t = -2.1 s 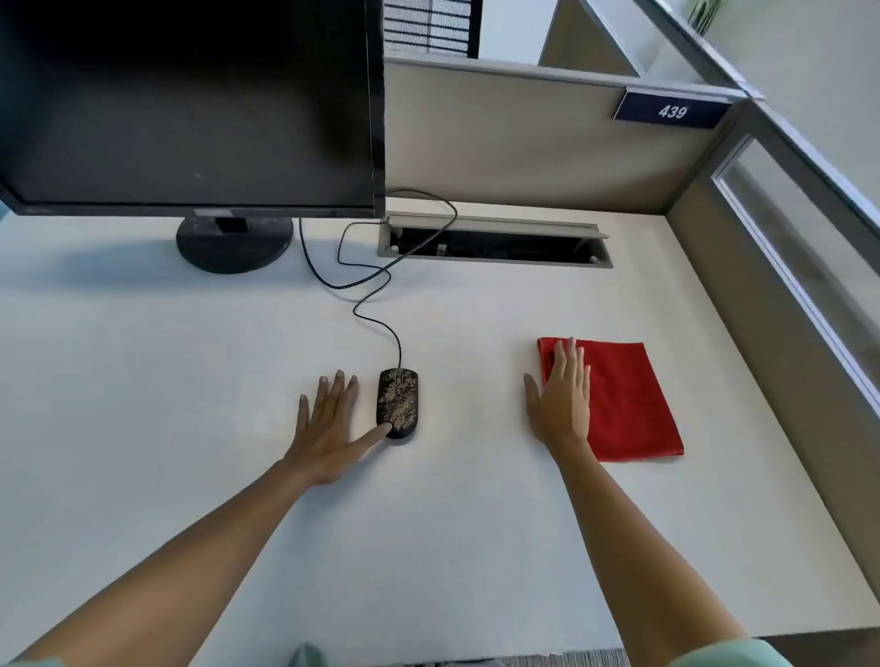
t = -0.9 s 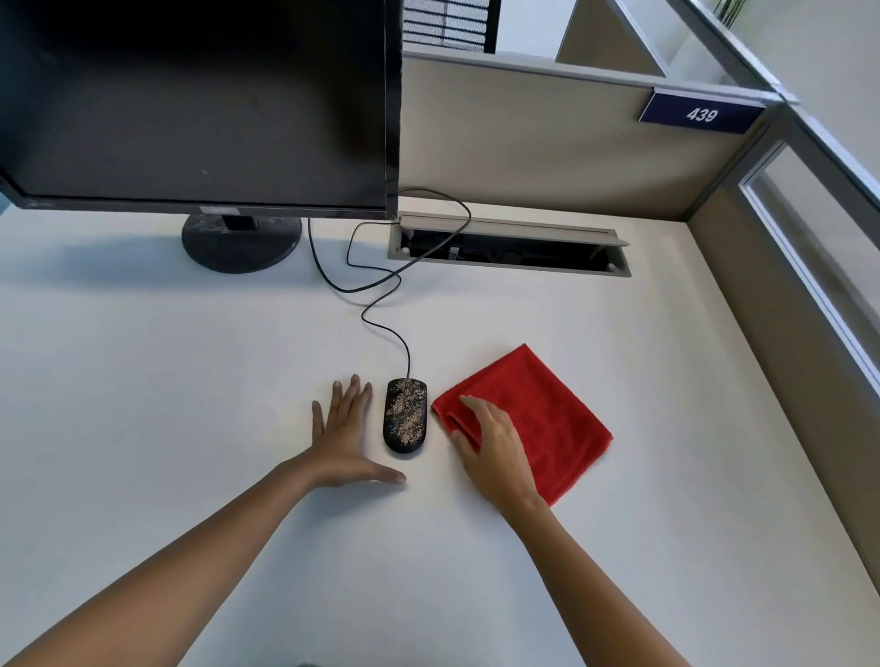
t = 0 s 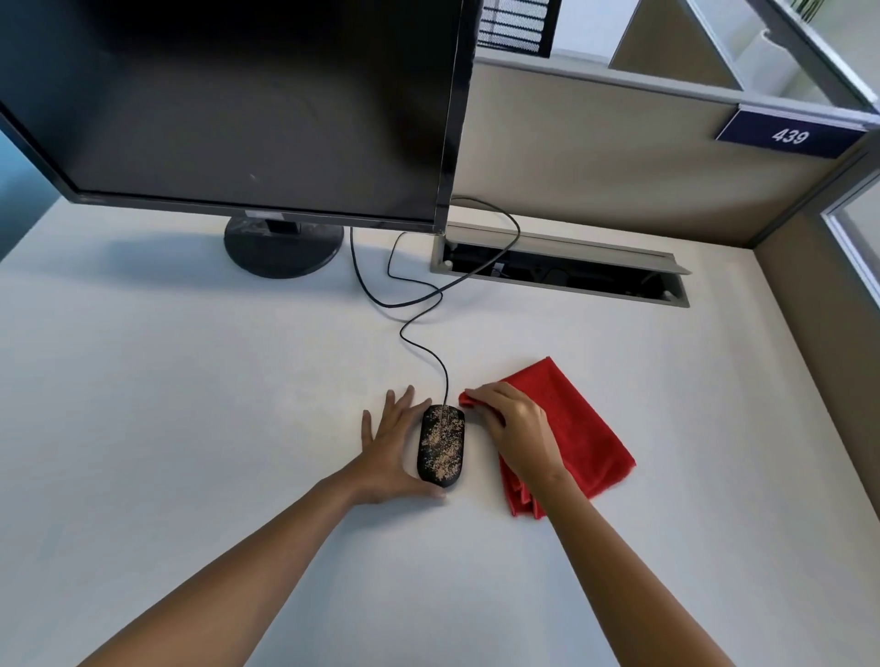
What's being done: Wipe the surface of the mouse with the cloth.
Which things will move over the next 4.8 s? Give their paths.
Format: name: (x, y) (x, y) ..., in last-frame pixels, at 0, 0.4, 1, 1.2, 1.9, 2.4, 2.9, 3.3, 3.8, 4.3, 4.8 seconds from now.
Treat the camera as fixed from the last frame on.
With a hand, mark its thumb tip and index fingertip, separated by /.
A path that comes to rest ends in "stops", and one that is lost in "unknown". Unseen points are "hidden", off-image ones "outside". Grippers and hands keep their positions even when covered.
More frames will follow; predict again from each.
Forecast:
red cloth: (555, 436) (548, 433) (551, 435) (545, 429) (548, 433) (545, 434) (540, 436) (544, 439) (542, 445) (540, 446) (538, 437)
right hand: (478, 406)/(466, 395) (474, 417)/(459, 413) (482, 418)/(464, 415) (474, 407)/(453, 402) (472, 419)/(452, 414) (475, 422)/(454, 418) (470, 420)/(450, 417) (482, 413)/(462, 406) (480, 427)/(458, 426) (484, 434)/(457, 432) (455, 422)/(448, 414)

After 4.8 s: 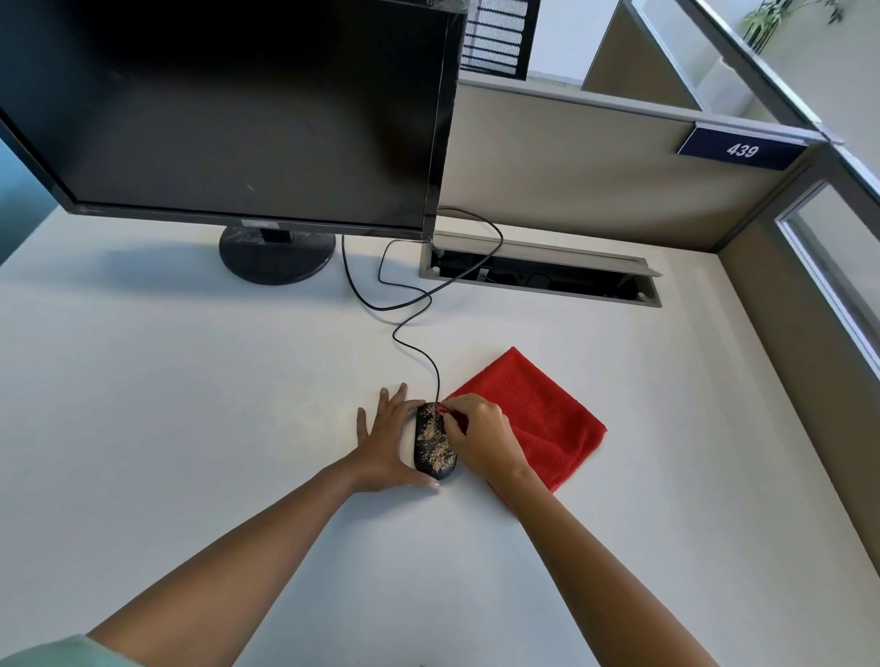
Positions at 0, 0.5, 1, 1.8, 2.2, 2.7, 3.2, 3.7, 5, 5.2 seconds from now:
right hand: (447, 415)/(440, 408) (454, 416)/(444, 418) (450, 408)/(442, 410) (474, 429)/(458, 429) (460, 426)/(446, 425) (458, 418)/(443, 417) (456, 416)/(442, 411) (468, 428)/(456, 422) (465, 423)/(450, 417) (463, 434)/(448, 427)

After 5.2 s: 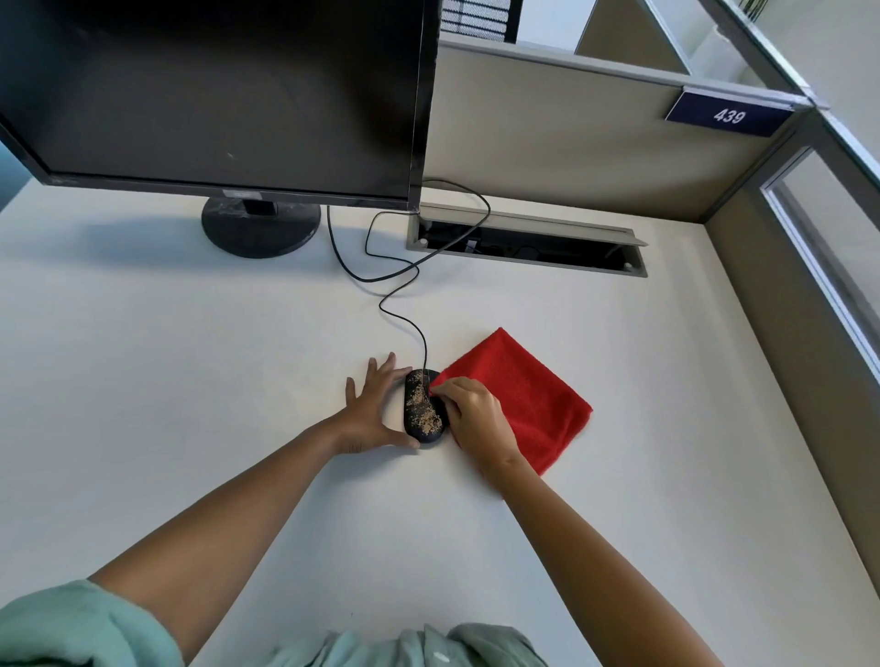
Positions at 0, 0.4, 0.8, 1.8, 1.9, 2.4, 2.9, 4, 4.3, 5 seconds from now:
red cloth: (513, 406) (516, 406) (524, 418) (516, 421) (518, 433) (522, 432) (513, 419) (515, 426) stops
right hand: (451, 400)/(436, 394) (454, 391)/(439, 386) (463, 419)/(451, 412) (454, 422)/(443, 414) (456, 443)/(445, 435) (464, 435)/(454, 427) (450, 409)/(434, 397) (448, 429)/(439, 417) (453, 441)/(446, 429) (457, 418)/(443, 409)

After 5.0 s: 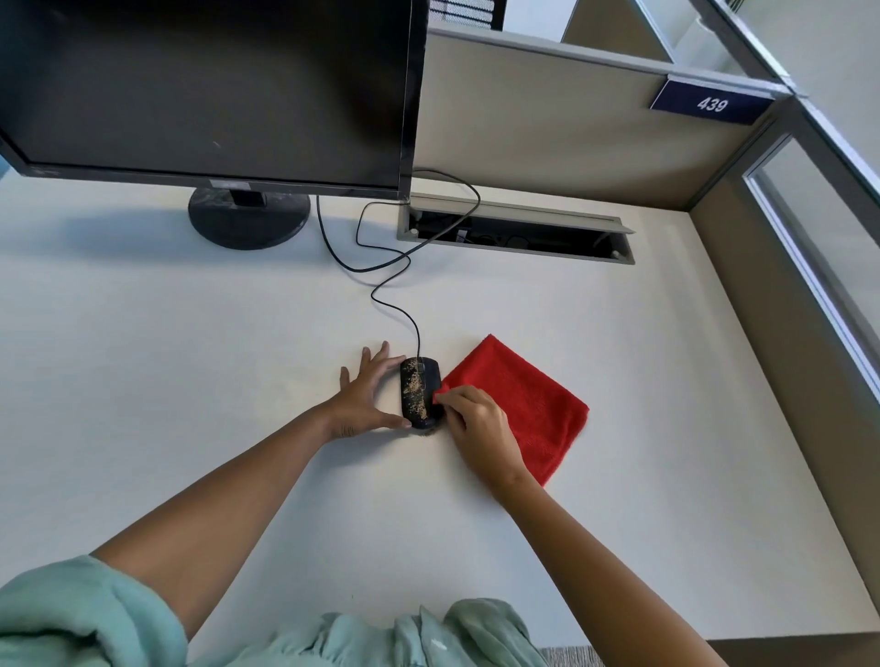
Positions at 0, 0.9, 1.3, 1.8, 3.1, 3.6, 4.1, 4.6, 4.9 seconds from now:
red cloth: (512, 411) (512, 415) (512, 419) (510, 423) (508, 416) (517, 417) (521, 402) (508, 394) (506, 391)
right hand: (452, 404)/(438, 396) (444, 422)/(436, 408) (445, 425)/(438, 414) (435, 441)/(430, 431) (442, 408)/(430, 398) (451, 399)/(440, 391) (465, 368)/(451, 362) (442, 363)/(426, 364) (440, 353)/(424, 353)

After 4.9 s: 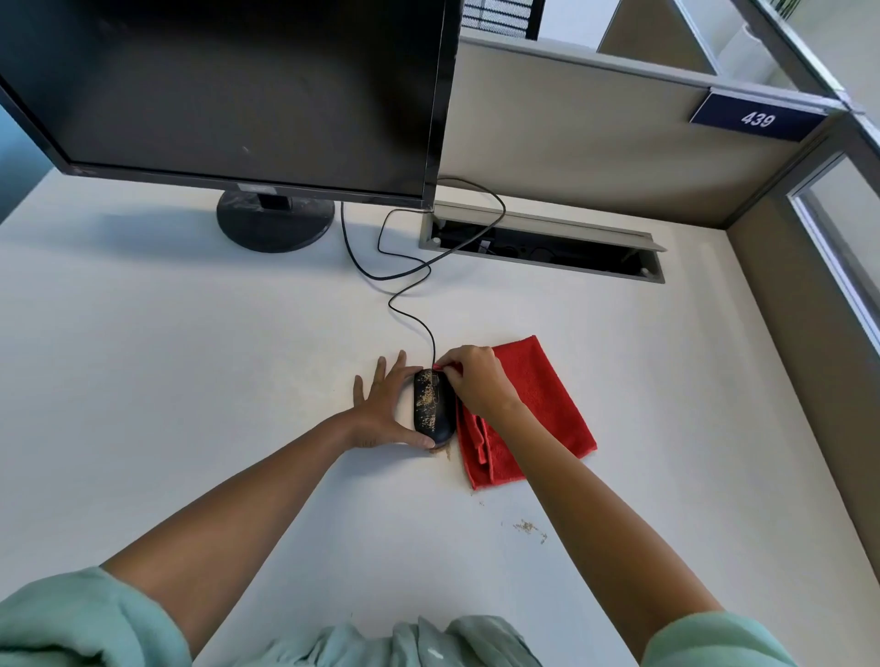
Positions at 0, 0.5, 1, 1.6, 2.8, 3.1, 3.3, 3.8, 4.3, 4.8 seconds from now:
red cloth: (521, 411) (524, 415) (531, 430) (531, 436) (520, 413) stops
right hand: (455, 367)/(438, 367) (456, 374)/(442, 373) (469, 409)/(452, 405) (469, 427)/(453, 422) (446, 379)/(438, 380) (448, 379)/(434, 376) (448, 377)/(435, 377) (452, 380)/(437, 381) (450, 381)/(436, 381) (446, 370)/(432, 370)

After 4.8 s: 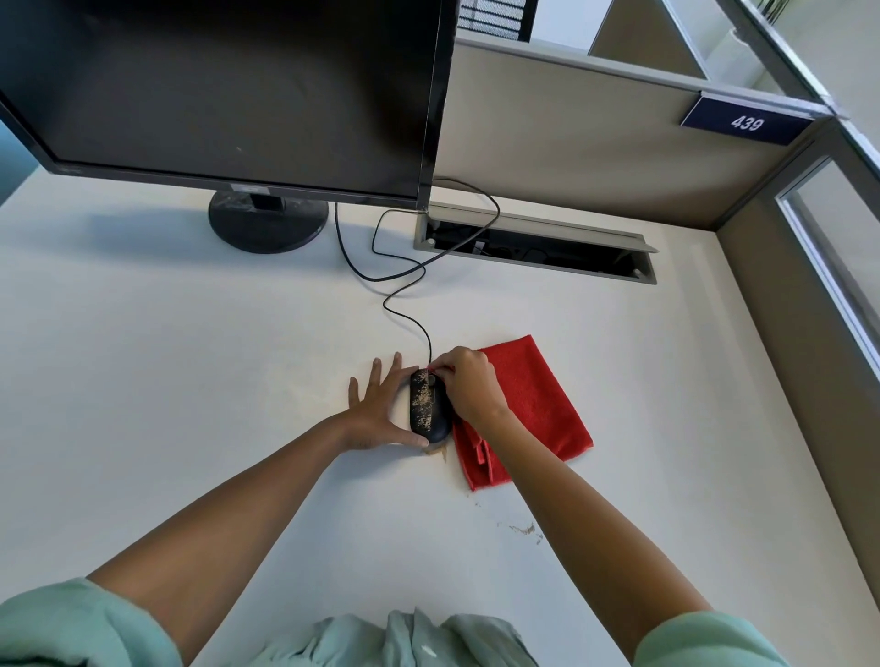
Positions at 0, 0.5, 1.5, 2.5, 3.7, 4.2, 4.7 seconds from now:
red cloth: (517, 411) (519, 415) (522, 420) (525, 436) (522, 439) (522, 438) (530, 439)
right hand: (442, 371)/(428, 372) (450, 373)/(435, 372) (452, 393)/(438, 379) (464, 422)/(442, 415) (455, 439)/(441, 425) (452, 438)/(440, 423) (466, 433)/(452, 424)

